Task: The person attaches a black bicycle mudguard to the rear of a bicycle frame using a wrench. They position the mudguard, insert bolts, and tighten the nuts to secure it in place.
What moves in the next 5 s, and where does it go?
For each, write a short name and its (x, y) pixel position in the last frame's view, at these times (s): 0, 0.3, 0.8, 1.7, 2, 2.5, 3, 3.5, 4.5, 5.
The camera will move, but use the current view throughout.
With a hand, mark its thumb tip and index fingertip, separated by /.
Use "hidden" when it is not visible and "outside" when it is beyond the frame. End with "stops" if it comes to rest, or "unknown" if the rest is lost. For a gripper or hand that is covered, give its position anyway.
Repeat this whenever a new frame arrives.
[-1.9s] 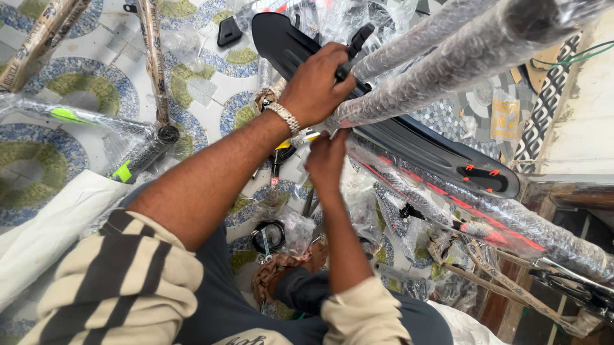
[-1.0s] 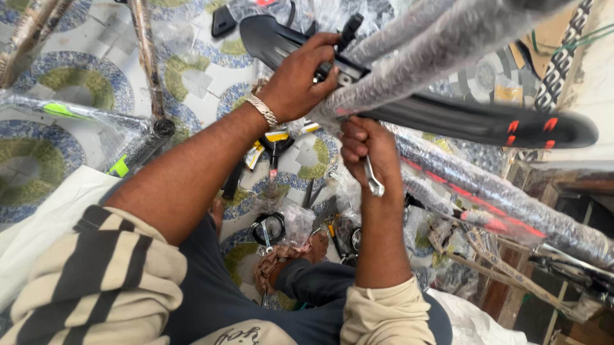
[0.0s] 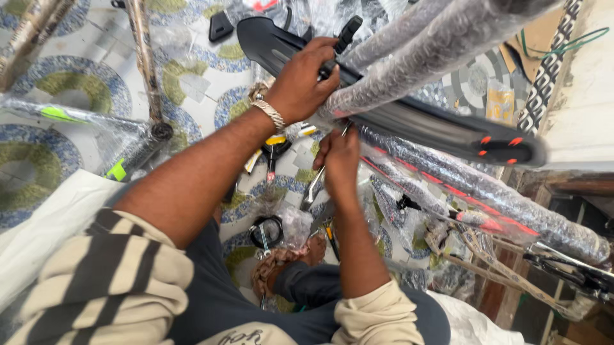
silver wrench: (324, 168) (319, 129) (322, 170) (327, 131) (318, 141) (311, 151) (317, 130) (324, 138) (318, 128) (329, 158)
black mudguard with orange clips: (386, 115) (377, 122) (378, 119) (379, 123) (376, 122) (380, 119) (376, 121) (380, 122) (378, 124) (383, 120)
bubble-wrapped bicycle fork: (422, 59) (424, 56) (426, 56) (415, 59) (421, 56) (394, 51) (397, 53) (396, 54) (398, 54) (404, 54)
left hand: (339, 72)/(333, 61) (348, 61)/(338, 50) (343, 68)/(338, 59) (342, 65)/(336, 52) (343, 69)/(337, 57) (335, 67)/(332, 53) (337, 68)/(332, 54) (339, 68)/(334, 56) (342, 66)/(336, 50) (338, 76)/(333, 60)
right hand: (336, 131)/(336, 127) (317, 121)/(319, 126) (335, 132)/(336, 134) (319, 129)/(326, 121) (316, 133)/(328, 114) (315, 131)/(321, 120) (314, 124)/(330, 112) (318, 137)/(330, 125) (317, 122)/(334, 109) (336, 128)/(334, 132)

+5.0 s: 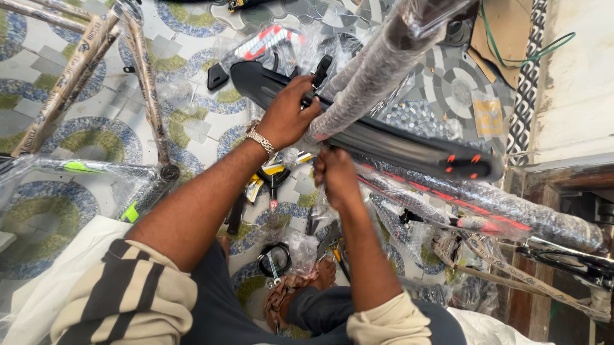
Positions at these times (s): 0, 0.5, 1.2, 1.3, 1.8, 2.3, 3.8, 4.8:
silver wrench: (322, 177) (308, 156) (297, 180) (294, 178) (290, 156) (294, 181) (309, 154) (316, 176)
bubble-wrapped bicycle fork: (372, 77) (372, 87) (320, 89) (305, 83) (221, 57) (282, 70) (379, 88) (370, 84)
left hand: (317, 102)/(312, 89) (320, 105)/(315, 91) (303, 115)/(305, 95) (291, 120)/(290, 96) (279, 124)/(280, 103) (291, 116)/(295, 99) (324, 115)/(318, 107) (320, 115)/(311, 108)
right hand: (325, 149)/(324, 153) (303, 149)/(318, 136) (305, 147)/(308, 135) (303, 149)/(309, 139) (284, 153)/(295, 139) (303, 158)/(314, 146) (307, 147)/(322, 136) (321, 149)/(320, 141)

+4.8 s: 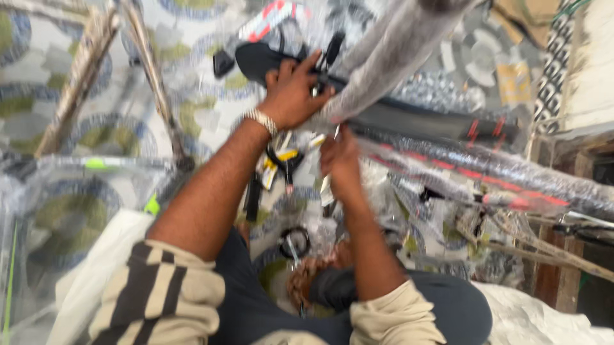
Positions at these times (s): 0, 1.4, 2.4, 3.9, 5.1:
silver wrench: (331, 161) (320, 167) (322, 157) (319, 141) (319, 156)
bubble-wrapped bicycle fork: (384, 59) (407, 63) (402, 59) (365, 71) (370, 65)
left hand: (332, 97)/(322, 90) (337, 99)/(329, 94) (335, 97)/(325, 93) (321, 99)/(320, 94) (295, 105)/(330, 88)
right hand: (334, 132)/(333, 124) (335, 131)/(334, 129) (324, 140)/(344, 120) (316, 136)/(338, 119) (321, 139)/(335, 116)

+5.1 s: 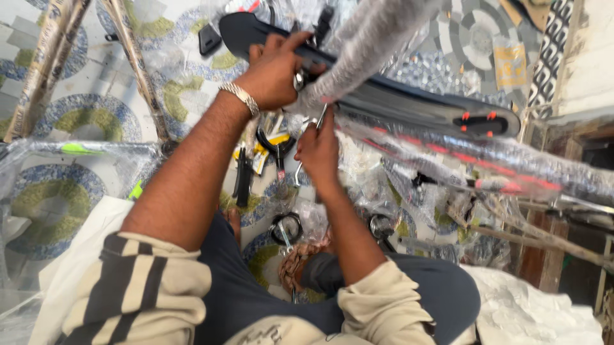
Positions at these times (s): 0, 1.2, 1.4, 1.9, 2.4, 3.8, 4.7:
silver wrench: (310, 142) (307, 134) (309, 124) (312, 140) (308, 124) (304, 142) (303, 129)
bubble-wrapped bicycle fork: (363, 46) (362, 50) (375, 53) (352, 47) (376, 48) (321, 20) (325, 16)
left hand: (285, 88)/(321, 70) (295, 97)/(321, 74) (302, 97)/(322, 74) (295, 95)/(318, 75) (305, 97)/(321, 75) (288, 99)/(297, 61) (285, 101)/(293, 80)
right hand: (312, 124)/(327, 101) (304, 123)/(323, 104) (311, 117)/(330, 103) (312, 120)/(325, 101) (306, 115)/(324, 101) (305, 126)/(316, 105) (300, 127)/(317, 107)

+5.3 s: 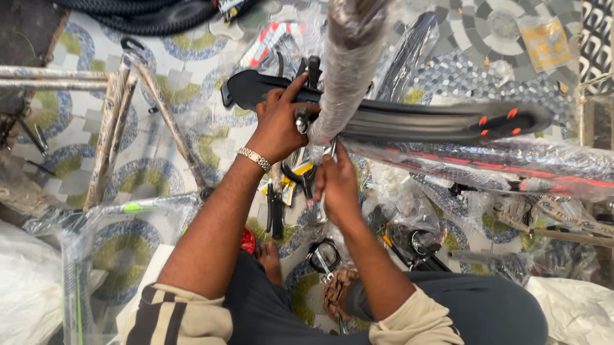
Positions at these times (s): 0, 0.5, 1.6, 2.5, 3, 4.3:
silver wrench: (326, 176) (327, 157) (325, 164) (331, 164) (332, 150) (347, 159)
bubble-wrapped bicycle fork: (345, 69) (338, 67) (371, 62) (370, 66) (387, 66) (400, 59)
left hand: (305, 142)/(317, 114) (313, 155)/(315, 114) (319, 149)/(327, 107) (319, 150)/(327, 108) (321, 150)/(330, 107) (319, 147)/(332, 104)
right hand: (323, 157)/(327, 137) (323, 158)/(341, 135) (320, 158)/(341, 133) (325, 161)/(345, 135) (328, 151)/(344, 129) (341, 161)/(354, 135)

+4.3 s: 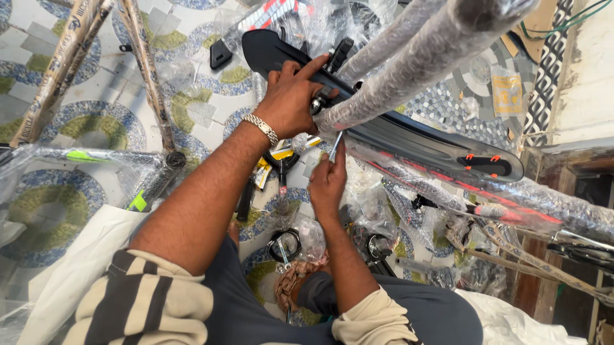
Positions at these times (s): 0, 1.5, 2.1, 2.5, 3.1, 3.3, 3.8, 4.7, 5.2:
silver wrench: (332, 155) (325, 147) (322, 168) (327, 153) (320, 146) (319, 154) (321, 154) (310, 145) (301, 138)
black mudguard with orange clips: (380, 129) (378, 131) (378, 128) (379, 130) (378, 132) (379, 128) (377, 123) (374, 128) (366, 129)
bubble-wrapped bicycle fork: (408, 72) (413, 77) (393, 73) (402, 75) (397, 75) (396, 72) (386, 63) (368, 68) (268, 41)
left hand: (310, 136)/(332, 97) (314, 132)/(335, 97) (310, 134)/(332, 97) (313, 132)/(332, 97) (311, 135)/(333, 99) (311, 132)/(332, 96) (308, 133)/(332, 94) (297, 102)/(331, 92) (308, 89)/(308, 68)
right hand: (326, 156)/(344, 134) (317, 148)/(340, 130) (320, 159)/(338, 127) (322, 154)/(344, 133) (314, 147)/(337, 127) (314, 153)/(341, 128) (314, 154)/(335, 129) (307, 147)/(328, 128) (295, 148)/(311, 129)

